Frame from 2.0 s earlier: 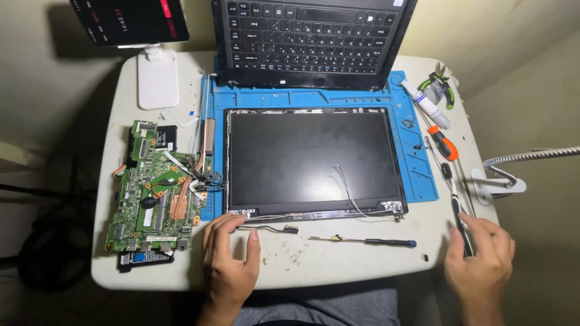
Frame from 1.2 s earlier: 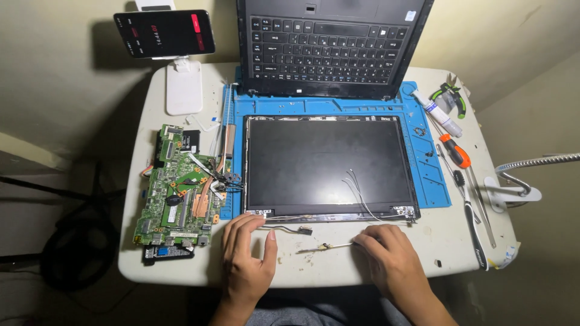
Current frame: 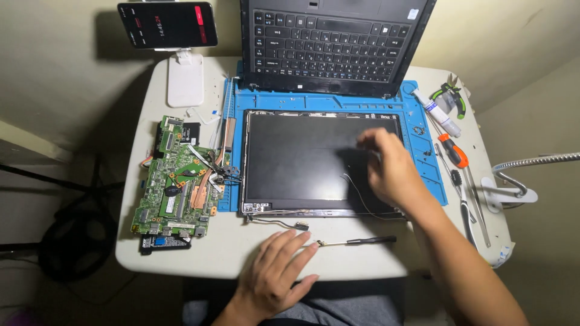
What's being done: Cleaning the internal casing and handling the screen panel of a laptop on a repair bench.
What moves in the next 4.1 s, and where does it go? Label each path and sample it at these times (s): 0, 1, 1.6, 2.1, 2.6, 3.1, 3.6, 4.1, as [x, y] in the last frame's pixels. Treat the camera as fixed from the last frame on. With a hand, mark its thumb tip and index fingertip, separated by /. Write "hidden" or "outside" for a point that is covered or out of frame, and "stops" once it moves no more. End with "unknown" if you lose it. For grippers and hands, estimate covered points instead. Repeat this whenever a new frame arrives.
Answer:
black laptop LCD screen panel: [323, 160] [320, 159] [338, 166] [331, 250] [354, 269] [303, 270] [306, 266] [336, 269]
left hand: [319, 275]/[315, 245] [344, 271]/[340, 224] [341, 266]/[337, 227] [238, 286]/[249, 230] [264, 286]/[274, 279] [257, 285]/[272, 279] [259, 285]/[271, 280] [258, 291]/[270, 281]
right hand: [376, 160]/[362, 141] [329, 108]/[339, 112] [349, 131]/[367, 120] [397, 262]/[391, 263] [348, 223]/[342, 215] [304, 212]/[300, 199] [308, 205]/[308, 206] [304, 209]/[305, 204]

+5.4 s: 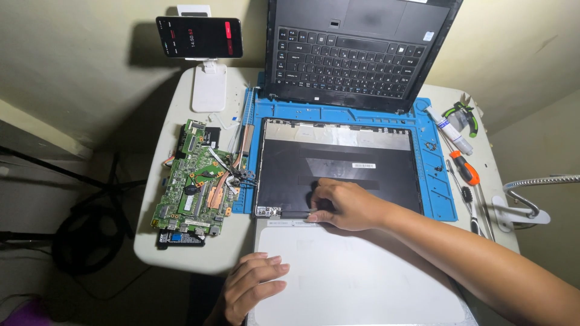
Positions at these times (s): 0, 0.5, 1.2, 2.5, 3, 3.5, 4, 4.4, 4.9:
black laptop LCD screen panel: [353, 274] [354, 274] [366, 246] [342, 201] [181, 141] [271, 164] [317, 175] [321, 182] [322, 188]
black and white toothbrush: [473, 217] [473, 217] [473, 217] [473, 217] [476, 232] [468, 223] [353, 246] [348, 240] [361, 215]
left hand: [273, 289]/[284, 285] [274, 287]/[283, 285] [270, 262]/[261, 238] [263, 211]/[250, 237] [100, 236]/[86, 242] [194, 224]/[200, 217] [235, 235]/[246, 248] [240, 235]/[244, 259] [237, 232]/[240, 255]
right hand: [307, 219]/[315, 210] [313, 196]/[314, 204] [524, 273]/[451, 238] [434, 196]/[454, 172] [471, 248]/[493, 238] [464, 249]/[474, 244] [378, 287]/[364, 251] [381, 289]/[362, 245] [390, 260]/[374, 222]

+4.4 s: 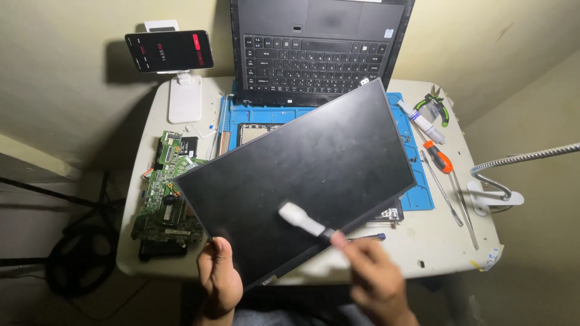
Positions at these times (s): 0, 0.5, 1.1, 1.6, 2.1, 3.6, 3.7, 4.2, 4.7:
black laptop LCD screen panel: [297, 181] [300, 188] [296, 196] [319, 195] [323, 195] [317, 190] [322, 196] [304, 182] [285, 169]
black and white toothbrush: [326, 235] [337, 210] [376, 155] [324, 183] [330, 179] [304, 205] [312, 191] [329, 229] [303, 253]
left hand: [219, 239]/[225, 263] [217, 237]/[223, 259] [217, 239]/[225, 253] [229, 223]/[230, 246] [235, 224]/[237, 247] [228, 221]/[231, 244] [238, 224]/[240, 247] [220, 225]/[229, 238] [195, 220]/[204, 215]
right hand: [362, 281]/[339, 239] [369, 251]/[349, 215] [393, 196]/[385, 158] [356, 218]/[334, 187] [366, 209]/[340, 183] [350, 233]/[313, 207] [346, 214]/[320, 195] [363, 267]/[337, 231] [339, 272]/[312, 254]

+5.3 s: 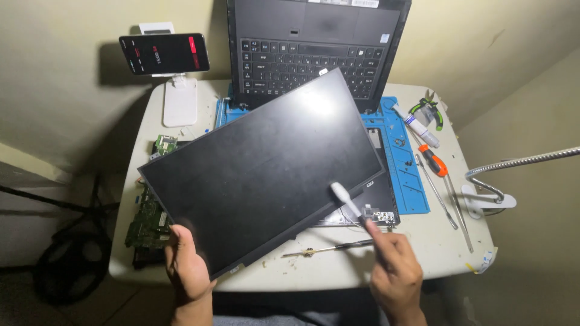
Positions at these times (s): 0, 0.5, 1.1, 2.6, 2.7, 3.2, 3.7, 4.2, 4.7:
black laptop LCD screen panel: [266, 172] [278, 183] [278, 187] [292, 185] [291, 184] [292, 187] [292, 187] [298, 193] [306, 199]
black and white toothbrush: [362, 220] [354, 221] [388, 201] [346, 225] [331, 238] [317, 247] [330, 251] [327, 250] [332, 233]
left hand: [178, 228]/[184, 228] [193, 219]/[197, 225] [194, 223]/[199, 225] [205, 228]/[213, 220] [204, 227]/[209, 215] [208, 230]/[219, 225] [210, 231]/[223, 229] [216, 231]/[222, 251] [220, 220]/[220, 242]
right hand: [386, 252]/[373, 222] [377, 254]/[363, 224] [403, 234]/[399, 206] [374, 267]/[356, 229] [365, 272]/[342, 240] [349, 278]/[327, 250] [356, 271]/[338, 252] [354, 273]/[336, 251] [362, 260]/[341, 237]

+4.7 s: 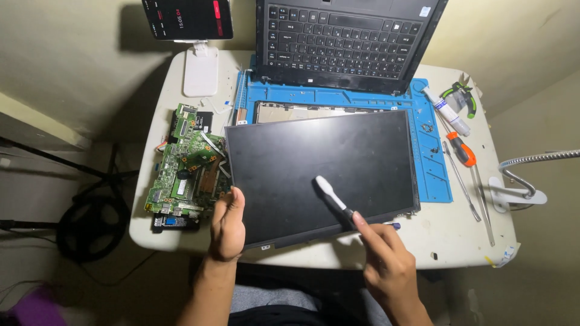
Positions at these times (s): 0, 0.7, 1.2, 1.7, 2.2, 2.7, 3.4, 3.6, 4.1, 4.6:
black laptop LCD screen panel: [324, 177] [274, 156] [201, 115] [167, 116] [75, 125] [210, 69] [353, 44] [353, 44] [348, 40] [343, 38]
black and white toothbrush: [349, 213] [422, 190] [452, 189] [416, 199] [422, 180] [405, 170] stops
left hand: [236, 192]/[236, 213] [178, 189]/[185, 190] [144, 201]/[128, 165] [109, 210]/[99, 177] [16, 241]/[19, 192] [129, 133]/[131, 137] [284, 41]/[260, 54] [284, 40]/[259, 52] [284, 47]/[263, 22] [282, 59]/[256, 19]
right hand: [376, 242]/[358, 217] [433, 216]/[432, 196] [460, 219]/[461, 198] [438, 221]/[426, 200] [443, 201]/[434, 183] [434, 155]/[435, 127] [431, 29]/[436, 27] [427, 29]/[434, 22] [415, 39]/[433, 11] [408, 57]/[423, 44]

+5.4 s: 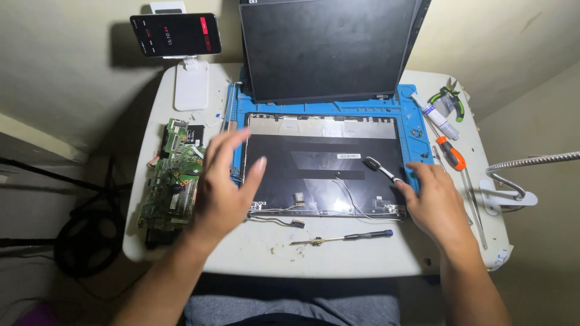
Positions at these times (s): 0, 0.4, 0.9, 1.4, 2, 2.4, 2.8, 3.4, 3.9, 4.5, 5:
black and white toothbrush: [394, 178] [410, 178] [350, 162] [359, 149] [282, 162] [280, 198] [290, 198] [349, 195] [396, 209] [371, 214] [350, 214]
left hand: [261, 161]/[250, 132] [284, 233]/[281, 213] [313, 236]/[304, 203] [310, 237]/[303, 205] [302, 231]/[291, 202] [265, 240]/[248, 215] [267, 240]/[244, 214] [269, 238]/[248, 213] [272, 240]/[256, 213] [290, 242]/[279, 211] [296, 241]/[286, 211]
right hand: [400, 185]/[408, 166] [413, 184]/[422, 185] [379, 188]/[355, 159] [380, 175]/[365, 145] [294, 166]/[283, 158] [294, 200]/[283, 195] [308, 195]/[292, 192] [374, 200]/[356, 189] [433, 222]/[401, 205] [415, 249]/[381, 213] [386, 225]/[360, 211]

